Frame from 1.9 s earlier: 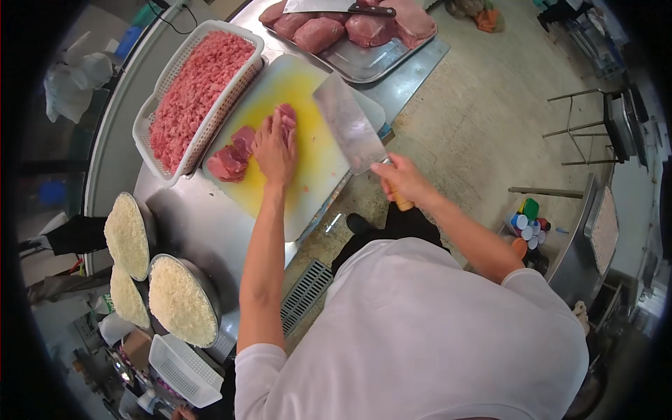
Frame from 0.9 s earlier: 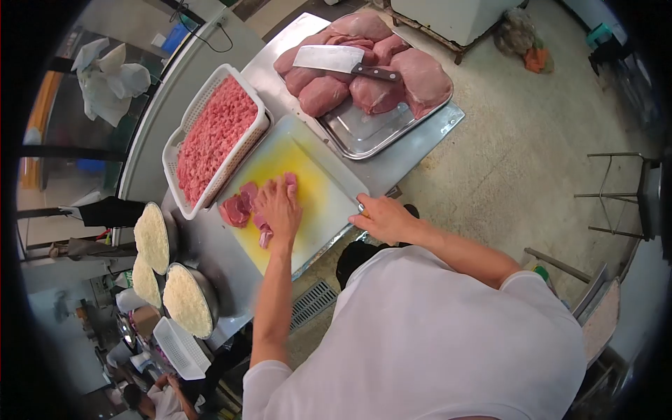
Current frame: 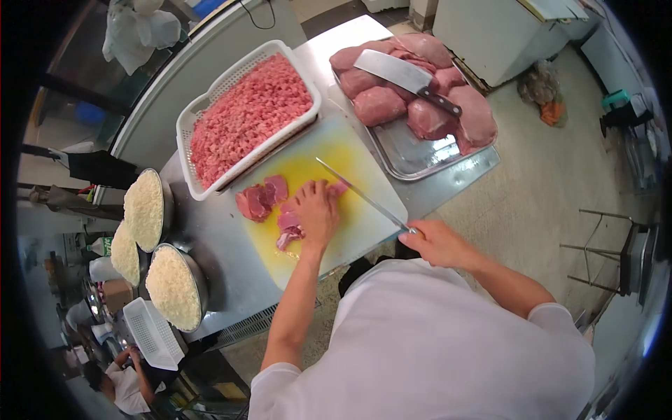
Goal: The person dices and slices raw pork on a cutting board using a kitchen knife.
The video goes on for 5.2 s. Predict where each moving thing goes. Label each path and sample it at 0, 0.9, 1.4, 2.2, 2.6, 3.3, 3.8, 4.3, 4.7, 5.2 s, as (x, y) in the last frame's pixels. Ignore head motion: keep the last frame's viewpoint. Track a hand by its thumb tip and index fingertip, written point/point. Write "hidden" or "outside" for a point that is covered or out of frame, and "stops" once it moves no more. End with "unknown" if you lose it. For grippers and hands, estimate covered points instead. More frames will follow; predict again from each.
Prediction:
cleaver with light wooden handle: (376, 206) (355, 199) (330, 191) (334, 195) (333, 200) (341, 197) (353, 184) (352, 170) stops
bunch of pink pork strips: (304, 212) (295, 217) (296, 217) (312, 220) (308, 223) (315, 220) (322, 212) stops
left hand: (332, 193)/(327, 182) (325, 196)/(321, 189) (327, 197)/(318, 189) (331, 211)/(310, 194) (321, 202)/(314, 196) (325, 224)/(305, 205) (309, 203)/(290, 189) (180, 174)/(183, 176) (186, 150)/(187, 157) (188, 154)/(188, 167)
right hand: (401, 237)/(406, 237) (370, 226)/(383, 234) (349, 219)/(364, 227) (351, 221)/(367, 231) (358, 224)/(377, 231) (362, 219)/(379, 221) (374, 210)/(381, 221) (369, 173)/(385, 173) (301, 75)/(317, 79) (300, 74)/(316, 81)

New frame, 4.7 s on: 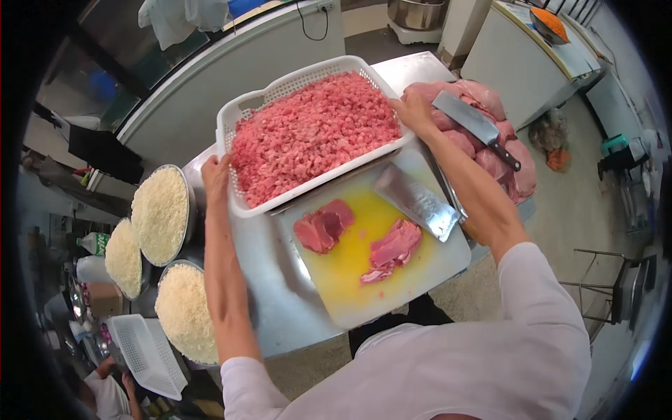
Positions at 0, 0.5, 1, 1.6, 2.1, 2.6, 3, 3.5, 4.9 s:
cleaver with light wooden handle: (426, 207) (426, 207) (425, 207) (422, 206) (423, 223) (414, 232) (416, 234) (396, 231) (399, 224)
bunch of pink pork strips: (393, 249) (393, 249) (393, 249) (393, 246) (399, 240) (399, 242) (401, 243) (397, 241) (404, 231)
left hand: (230, 152)/(227, 161) (233, 158)/(228, 174) (337, 234)/(333, 233) (419, 244)/(401, 221) (411, 238)/(394, 228) (405, 236)/(398, 225) (405, 232)/(398, 226) (396, 236)/(391, 228) (401, 232)/(396, 223)
right hand: (388, 100)/(399, 108) (392, 100)/(403, 111) (461, 228)/(465, 214) (469, 238)/(471, 221) (465, 263)/(465, 250) (451, 260)/(450, 252) (452, 264)/(457, 263) (434, 262)/(436, 257) (433, 253)/(439, 255)

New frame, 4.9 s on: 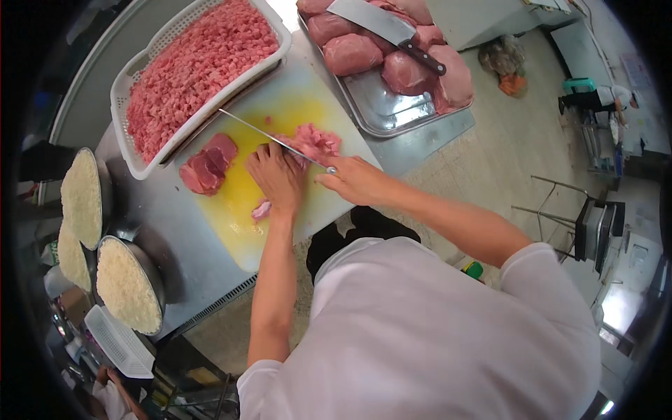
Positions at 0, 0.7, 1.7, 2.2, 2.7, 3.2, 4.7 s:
cleaver with light wooden handle: (289, 147) (292, 150) (306, 165) (287, 161) (272, 156) (270, 161) (317, 177)
bunch of pink pork strips: (297, 154) (298, 157) (300, 167) (297, 163) (292, 160) (291, 162) (286, 179)
left hand: (287, 157)/(280, 147) (284, 158)/(275, 151) (301, 176)/(272, 154) (286, 167)/(279, 160) (279, 169)/(275, 158) (277, 171)/(273, 162) (266, 166)/(260, 158)
right hand: (320, 176)/(335, 178) (326, 180)/(343, 183) (332, 203)/(345, 204) (308, 198)/(317, 196) (297, 190)/(309, 184) (298, 197)/(307, 191) (344, 227)/(350, 230)

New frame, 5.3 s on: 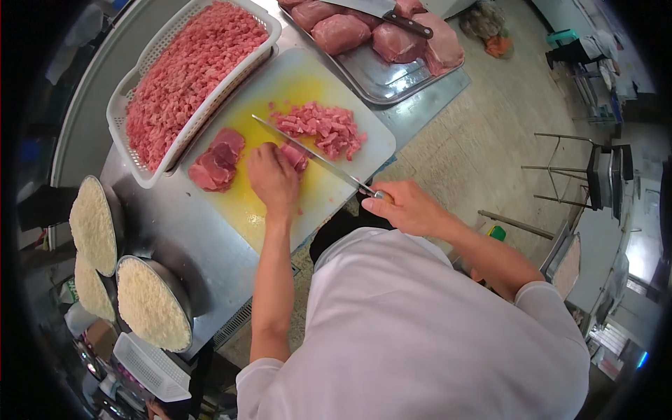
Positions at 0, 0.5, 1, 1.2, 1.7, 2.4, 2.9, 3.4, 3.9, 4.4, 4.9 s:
cleaver with light wooden handle: (323, 163) (299, 152) (302, 141) (312, 156) (297, 155) (303, 152) (281, 146) (298, 147) (306, 160) (283, 150) (279, 156)
bunch of pink pork strips: (302, 145) (302, 143) (312, 143) (313, 141) (313, 141) (314, 145) (311, 141) (316, 143) (317, 138) stops
left hand: (281, 152)/(275, 150) (281, 159)/(275, 154) (301, 156)/(295, 148) (295, 160)/(291, 152) (294, 166)/(290, 159) (300, 189)/(294, 178) (294, 175)/(291, 166) (297, 193)/(291, 184) (299, 172)/(297, 161) (296, 178)/(294, 171) (293, 185)/(291, 179)
right hand: (365, 201)/(379, 207) (334, 187)/(356, 195) (330, 174)/(344, 182) (345, 194)/(358, 200) (328, 192)/(340, 194) (329, 185)/(347, 197) (309, 180)/(324, 190) (327, 182)/(338, 190) (334, 197)/(344, 207) (309, 188)/(316, 191) (303, 185)/(311, 192)

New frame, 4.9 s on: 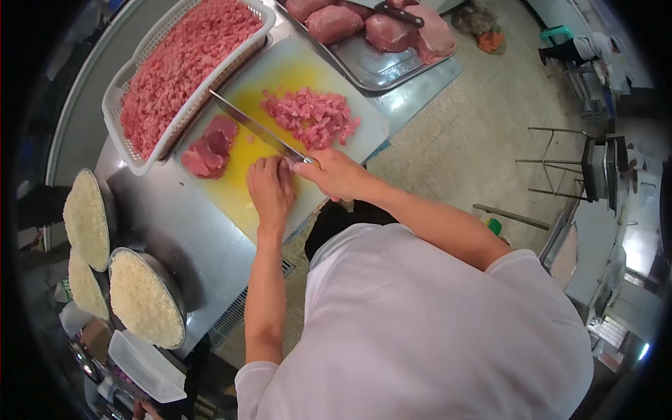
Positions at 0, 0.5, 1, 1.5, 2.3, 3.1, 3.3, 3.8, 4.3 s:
cleaver with light wooden handle: (272, 138) (282, 137) (303, 152) (288, 151) (279, 151) (341, 159) (371, 145) (374, 117) (328, 124)
bunch of pink pork strips: (311, 121) (311, 123) (311, 123) (312, 124) (312, 125) (316, 115) (307, 129) (314, 125) (297, 102)
left hand: (286, 169)/(284, 163) (296, 170)/(295, 158) (293, 165)/(293, 155) (292, 170)/(291, 162) (285, 182)/(283, 175) (289, 109)/(274, 86) (279, 115)/(262, 97) (350, 150)/(326, 108) (325, 103)/(294, 83)
right hand: (297, 165)/(305, 174) (312, 172)/(319, 180) (335, 189)/(342, 193) (316, 185)/(320, 187) (305, 189)/(322, 201) (381, 191)/(378, 179) (426, 193)/(425, 176) (403, 159)/(396, 150) (349, 165)/(347, 173)

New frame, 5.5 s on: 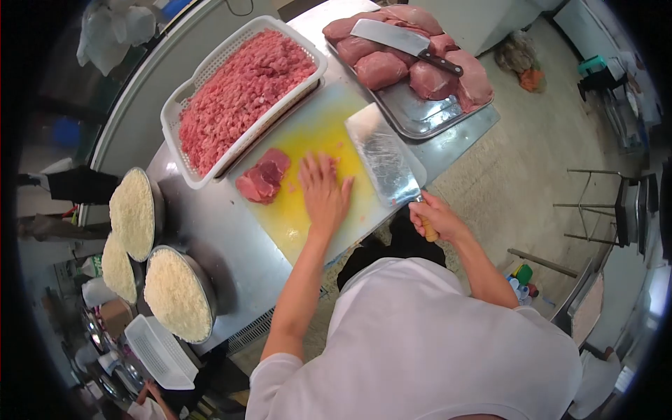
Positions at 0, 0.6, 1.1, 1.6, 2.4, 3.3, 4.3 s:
cleaver with light wooden handle: (387, 164) (344, 153) (397, 151) (392, 148) (380, 151) (350, 153) (338, 162)
dark red pork piece: (273, 166) (273, 166) (273, 166) (273, 166) (266, 156) (344, 163) (339, 176)
left hand: (351, 178)/(323, 152) (189, 86)/(196, 89) (238, 188)/(233, 191) (255, 173)/(240, 171) (280, 148)/(269, 146) (343, 166)/(338, 156) (335, 181)/(335, 173)
right hand: (410, 206)/(406, 204) (382, 204)/(376, 196) (433, 186)/(427, 182) (430, 175)/(429, 172) (414, 184)/(412, 174) (384, 177)/(388, 177) (372, 187)/(381, 187)

